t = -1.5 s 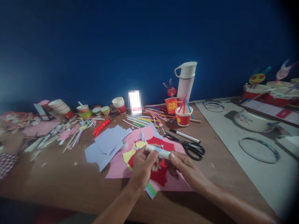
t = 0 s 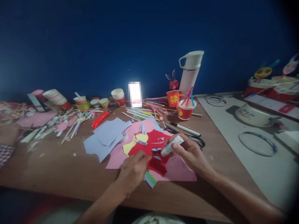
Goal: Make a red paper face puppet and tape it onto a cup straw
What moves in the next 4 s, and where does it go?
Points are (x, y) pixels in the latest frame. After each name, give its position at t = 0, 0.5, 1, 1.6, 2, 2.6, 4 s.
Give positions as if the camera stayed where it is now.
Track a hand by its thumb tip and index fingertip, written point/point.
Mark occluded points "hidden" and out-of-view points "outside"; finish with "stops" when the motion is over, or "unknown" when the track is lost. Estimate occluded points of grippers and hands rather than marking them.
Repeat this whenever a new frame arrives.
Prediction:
white glue stick: (172, 146) (164, 152) (160, 155) (159, 154) (164, 154) (171, 148) (157, 151)
left hand: (147, 162)/(154, 159) (147, 162)/(152, 161) (148, 163)/(149, 166) (148, 163)/(150, 165) (149, 163)/(151, 165) (148, 160)/(153, 154) (159, 173)/(160, 167)
right hand: (172, 145)/(170, 145) (161, 156)/(160, 154) (158, 157)/(156, 156) (158, 159)/(157, 155) (162, 157)/(163, 156) (168, 148)/(168, 151) (155, 154)/(155, 153)

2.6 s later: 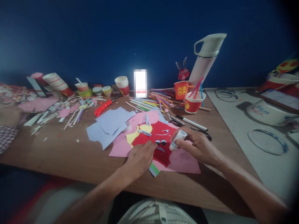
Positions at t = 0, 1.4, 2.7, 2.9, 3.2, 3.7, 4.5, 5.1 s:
white glue stick: (178, 140) (162, 142) (188, 129) (189, 128) (186, 129) (190, 124) (192, 127) (180, 125)
small pale blue paper crescent: (161, 149) hidden (160, 149) (160, 148) (160, 141) (163, 134) (166, 133) hidden
left hand: (151, 150)/(156, 145) (162, 163)/(163, 158) (163, 162)/(165, 152) (162, 158)/(163, 147) (160, 149)/(162, 145) (165, 134)/(161, 133) (167, 129)/(165, 132) (173, 131)/(171, 127)
right hand: (175, 140)/(175, 142) (160, 145)/(159, 144) (190, 128)/(187, 128) (190, 127)/(188, 126) (191, 126)/(188, 124) (195, 130)/(194, 122) (201, 118)/(196, 124) (189, 128)/(181, 124)

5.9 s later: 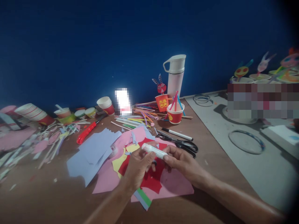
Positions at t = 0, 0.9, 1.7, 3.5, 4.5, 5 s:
white glue stick: (155, 151) (155, 152) (156, 152) (156, 162) (154, 165) (183, 127)
left hand: (155, 152)/(157, 145) (155, 153)/(157, 144) (153, 151)/(156, 146) (142, 147)/(147, 138) (141, 146)/(141, 137) (127, 141)/(134, 139)
right hand: (165, 156)/(165, 161) (165, 153)/(165, 169) (162, 157)/(166, 160) (160, 165)/(164, 165) (163, 166)/(161, 164) (182, 132)/(184, 132)

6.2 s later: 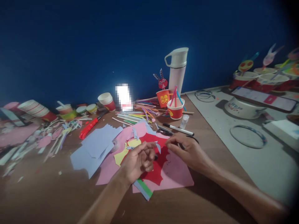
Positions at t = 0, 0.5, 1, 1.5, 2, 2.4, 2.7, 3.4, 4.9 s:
small pale blue paper crescent: (158, 147) (162, 153) (164, 153) (162, 150) (164, 158) (161, 159) (158, 159) (154, 161) (152, 167)
left hand: (147, 143)/(156, 146) (152, 145)/(161, 152) (156, 149)/(159, 150) (163, 156)/(158, 157) (163, 165)/(161, 165) (156, 161)/(156, 162) (153, 159)/(153, 160) (147, 164)/(147, 164) (146, 167)/(147, 171)
right hand: (169, 143)/(167, 147) (165, 152)/(168, 156) (165, 149)/(169, 154) (164, 147)/(167, 151) (164, 151)/(167, 155) (165, 154)/(168, 157) (163, 155)/(167, 160) (158, 156)/(162, 163) (159, 158)/(161, 164)

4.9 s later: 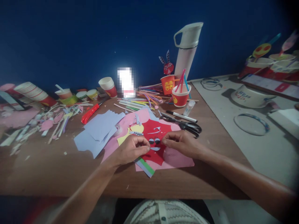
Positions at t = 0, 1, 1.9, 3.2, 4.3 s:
right hand: (162, 141)/(163, 147) (163, 146)/(162, 149) (164, 146)/(164, 149) (164, 147)/(164, 148) (165, 153)/(161, 153)

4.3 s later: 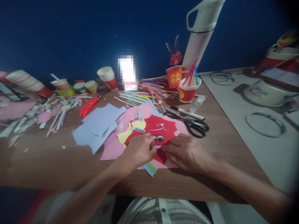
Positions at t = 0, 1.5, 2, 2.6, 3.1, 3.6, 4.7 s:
left hand: (149, 147)/(151, 149) (155, 161)/(156, 149) (155, 160)/(154, 148) (155, 159)/(154, 147) (155, 159)/(155, 148) (154, 157)/(155, 148) (147, 157)/(152, 148)

